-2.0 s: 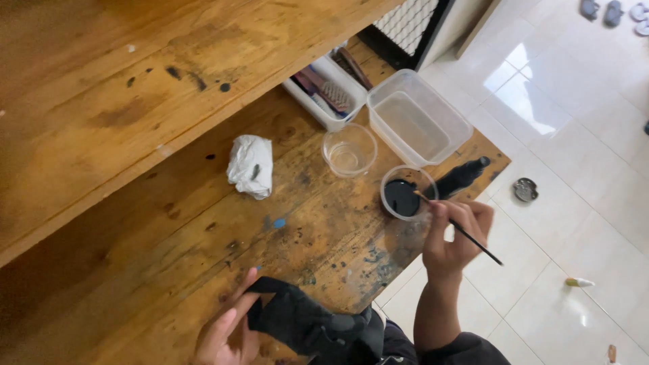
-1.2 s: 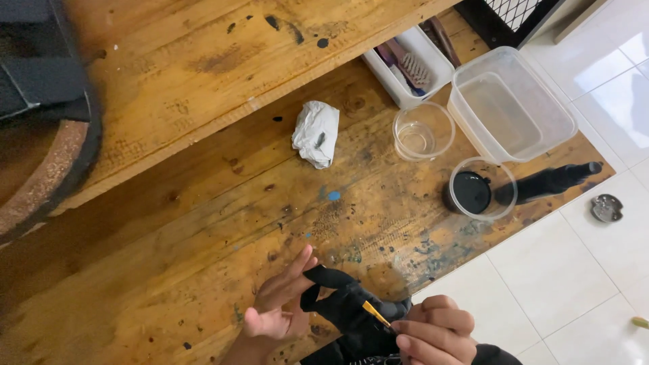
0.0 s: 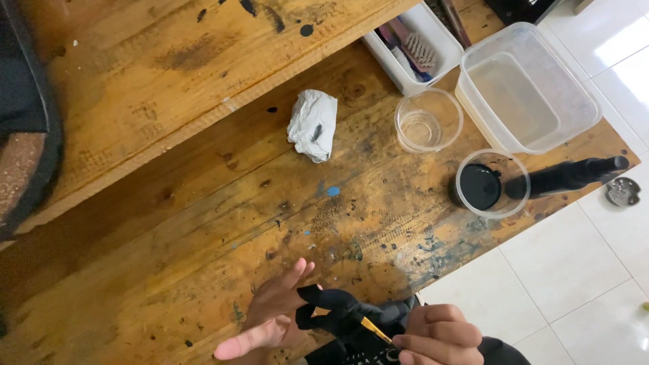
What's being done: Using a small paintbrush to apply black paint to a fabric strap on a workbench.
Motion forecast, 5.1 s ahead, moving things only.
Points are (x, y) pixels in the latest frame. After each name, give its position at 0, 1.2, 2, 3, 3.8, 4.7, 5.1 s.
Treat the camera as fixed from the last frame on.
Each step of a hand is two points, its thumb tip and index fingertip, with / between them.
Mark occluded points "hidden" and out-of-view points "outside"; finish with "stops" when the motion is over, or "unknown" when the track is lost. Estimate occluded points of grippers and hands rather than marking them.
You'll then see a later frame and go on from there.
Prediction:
small black paintbrush with gold ferrule: (401, 347) (409, 346) (451, 332) (457, 323) (414, 342) (562, 272) (524, 225)
black fabric strap with buckle: (343, 314) (341, 325) (338, 326) (337, 325) (339, 322) (353, 302) (355, 299)
left hand: (218, 350)/(314, 290) (301, 301)/(318, 304) (304, 326)/(314, 311) (306, 311)/(312, 310) (272, 338)/(311, 301) (296, 270)/(270, 254) (299, 266)/(253, 237)
right hand: (404, 359)/(401, 351) (420, 353)/(413, 348) (449, 332)/(420, 327) (447, 317)/(420, 319) (429, 356)/(412, 345) (552, 244)/(527, 241) (506, 201)/(499, 204)

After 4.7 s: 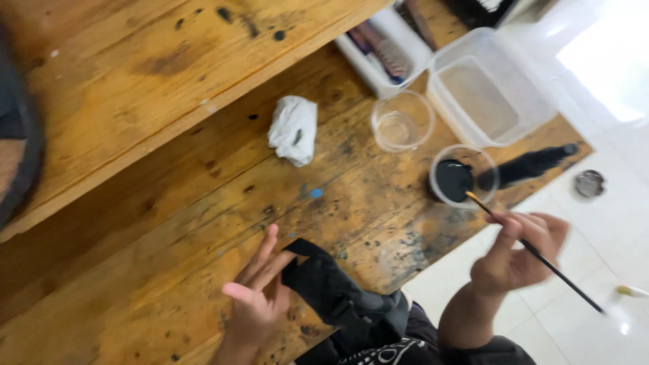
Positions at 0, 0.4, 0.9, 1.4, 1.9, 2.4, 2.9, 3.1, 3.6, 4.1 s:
small black paintbrush with gold ferrule: (529, 247) (494, 208) (496, 205) (436, 301) (369, 308) (362, 304) (362, 308) (367, 305) (364, 305) (365, 310)
black fabric strap with buckle: (340, 294) (341, 291) (335, 288) (334, 290) (322, 288) stops
left hand: (283, 268)/(256, 251) (286, 264)/(238, 234) (273, 261)/(283, 230) (277, 263)/(282, 237) stops
right hand: (518, 222)/(497, 222) (476, 186)/(471, 190) (474, 182)/(472, 188) (444, 306)/(429, 287) (363, 313)/(358, 293) (359, 312)/(353, 292) (358, 315)/(355, 295) (360, 310)/(357, 290) (362, 312)/(357, 291) (359, 314)/(356, 296)

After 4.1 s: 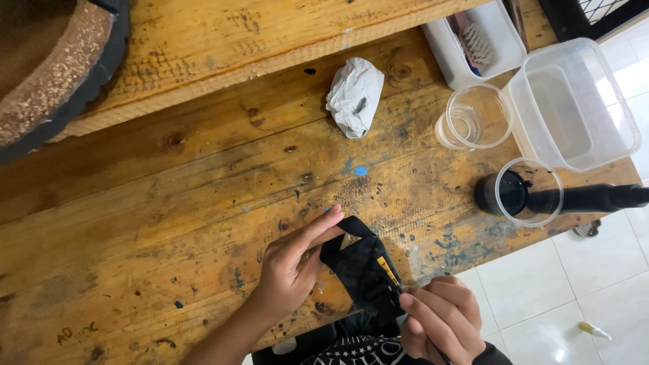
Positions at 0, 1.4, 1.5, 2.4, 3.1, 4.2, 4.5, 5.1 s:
small black paintbrush with gold ferrule: (416, 312) (422, 315) (422, 316) (414, 319) (413, 322) (593, 262) (574, 232) (569, 224)
left hand: (329, 245)/(335, 213) (326, 245)/(335, 211) (329, 245)/(336, 212) (328, 245)/(335, 212) (330, 247)/(337, 213) (323, 239)/(331, 211) (320, 232)/(326, 209) (321, 231)/(330, 207)
right hand: (411, 316)/(405, 295) (415, 314)/(408, 291) (418, 316)/(411, 291) (402, 319)/(397, 293) (402, 321)/(394, 294) (581, 224)/(562, 224) (559, 204)/(547, 206) (555, 197)/(544, 201)

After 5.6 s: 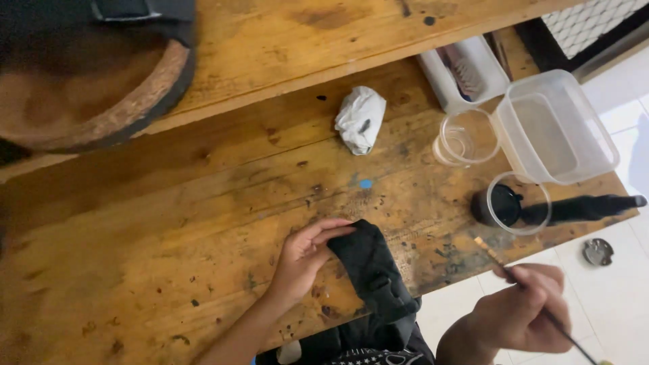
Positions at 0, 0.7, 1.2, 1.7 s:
small black paintbrush with gold ferrule: (534, 301) (386, 324) (383, 322) (382, 316)
black fabric strap with buckle: (377, 276) (368, 269) stops
right hand: (538, 285)/(512, 277) (374, 310)/(370, 293) (371, 304)/(367, 290) (372, 301)/(367, 285)

